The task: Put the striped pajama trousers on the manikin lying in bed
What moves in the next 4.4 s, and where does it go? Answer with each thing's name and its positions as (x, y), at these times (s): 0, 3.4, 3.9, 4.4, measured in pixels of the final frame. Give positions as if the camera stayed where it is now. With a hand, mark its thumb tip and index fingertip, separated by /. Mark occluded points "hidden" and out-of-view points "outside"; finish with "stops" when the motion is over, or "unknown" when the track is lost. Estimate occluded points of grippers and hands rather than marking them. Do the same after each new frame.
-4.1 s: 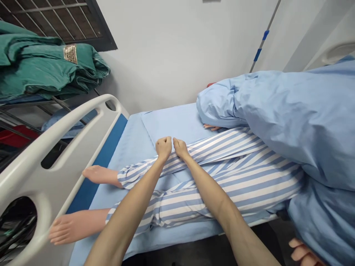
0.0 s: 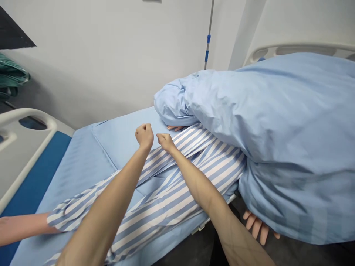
right hand: (157, 133)/(160, 142) (180, 114)/(179, 122) (178, 127)/(180, 135) outside

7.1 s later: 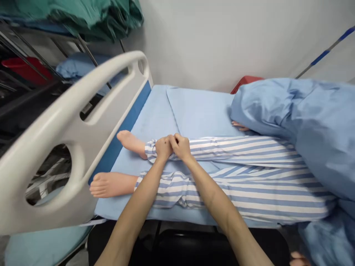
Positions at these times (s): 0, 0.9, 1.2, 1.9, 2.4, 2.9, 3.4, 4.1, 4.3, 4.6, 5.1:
left hand: (171, 138)/(171, 142) (176, 132)/(176, 139) (183, 129)/(185, 136) (184, 128)/(184, 135) (192, 122)/(193, 131) (194, 128)/(195, 137) (197, 130)/(197, 138) (207, 131)/(207, 137) (208, 129)/(208, 136) (209, 129)/(209, 137) (230, 128)/(231, 135)
right hand: (170, 135)/(175, 143) (180, 131)/(185, 141) (187, 126)/(188, 136) (189, 128)/(192, 136) (198, 124)/(197, 135) (199, 123)/(202, 133) (208, 128)/(209, 138) (217, 124)/(220, 134) (230, 121)/(230, 131) (228, 127)/(227, 135) (238, 124)/(238, 132)

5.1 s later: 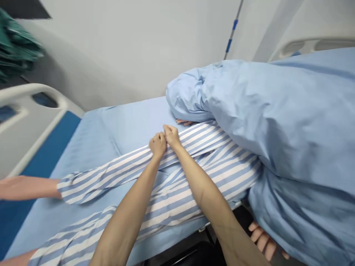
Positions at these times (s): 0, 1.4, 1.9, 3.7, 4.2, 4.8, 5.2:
left hand: (159, 131)/(163, 137) (174, 124)/(178, 129) (175, 127)/(179, 131) (93, 161)/(99, 163) (92, 163)/(97, 164) (98, 157)/(108, 159) (105, 147)/(112, 154)
right hand: (163, 124)/(166, 132) (176, 117)/(179, 126) (184, 100)/(187, 113) (152, 133)/(157, 136) (94, 158)/(99, 166) (95, 152)/(98, 161) (105, 142)/(112, 153)

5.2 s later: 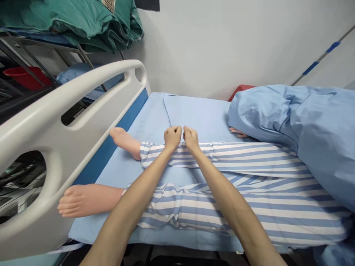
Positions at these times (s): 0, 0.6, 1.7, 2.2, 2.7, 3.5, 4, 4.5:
left hand: (177, 130)/(179, 137) (201, 128)/(200, 135) (244, 142)/(242, 148) (139, 165)/(133, 181) (125, 181)/(116, 198) (180, 189)/(172, 205) (220, 192)/(212, 205) (262, 199)/(254, 212)
right hand: (185, 126)/(185, 138) (212, 129)/(213, 140) (269, 133)/(262, 138) (194, 158)/(196, 170) (134, 192)/(139, 205) (199, 194)/(203, 210) (239, 203)/(238, 219) (280, 205)/(278, 220)

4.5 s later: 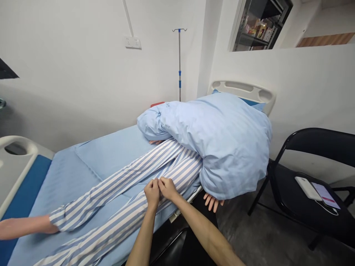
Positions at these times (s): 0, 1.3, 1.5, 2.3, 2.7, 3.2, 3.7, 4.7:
left hand: (155, 181)/(154, 191) (162, 179)/(160, 188) (103, 217)/(104, 228) (35, 254)/(50, 255) (78, 231)/(82, 243) (116, 208)/(118, 219) (140, 198)/(138, 209) (169, 176)/(168, 185)
right hand: (159, 178)/(163, 185) (188, 158)/(188, 163) (173, 170)/(173, 173) unknown

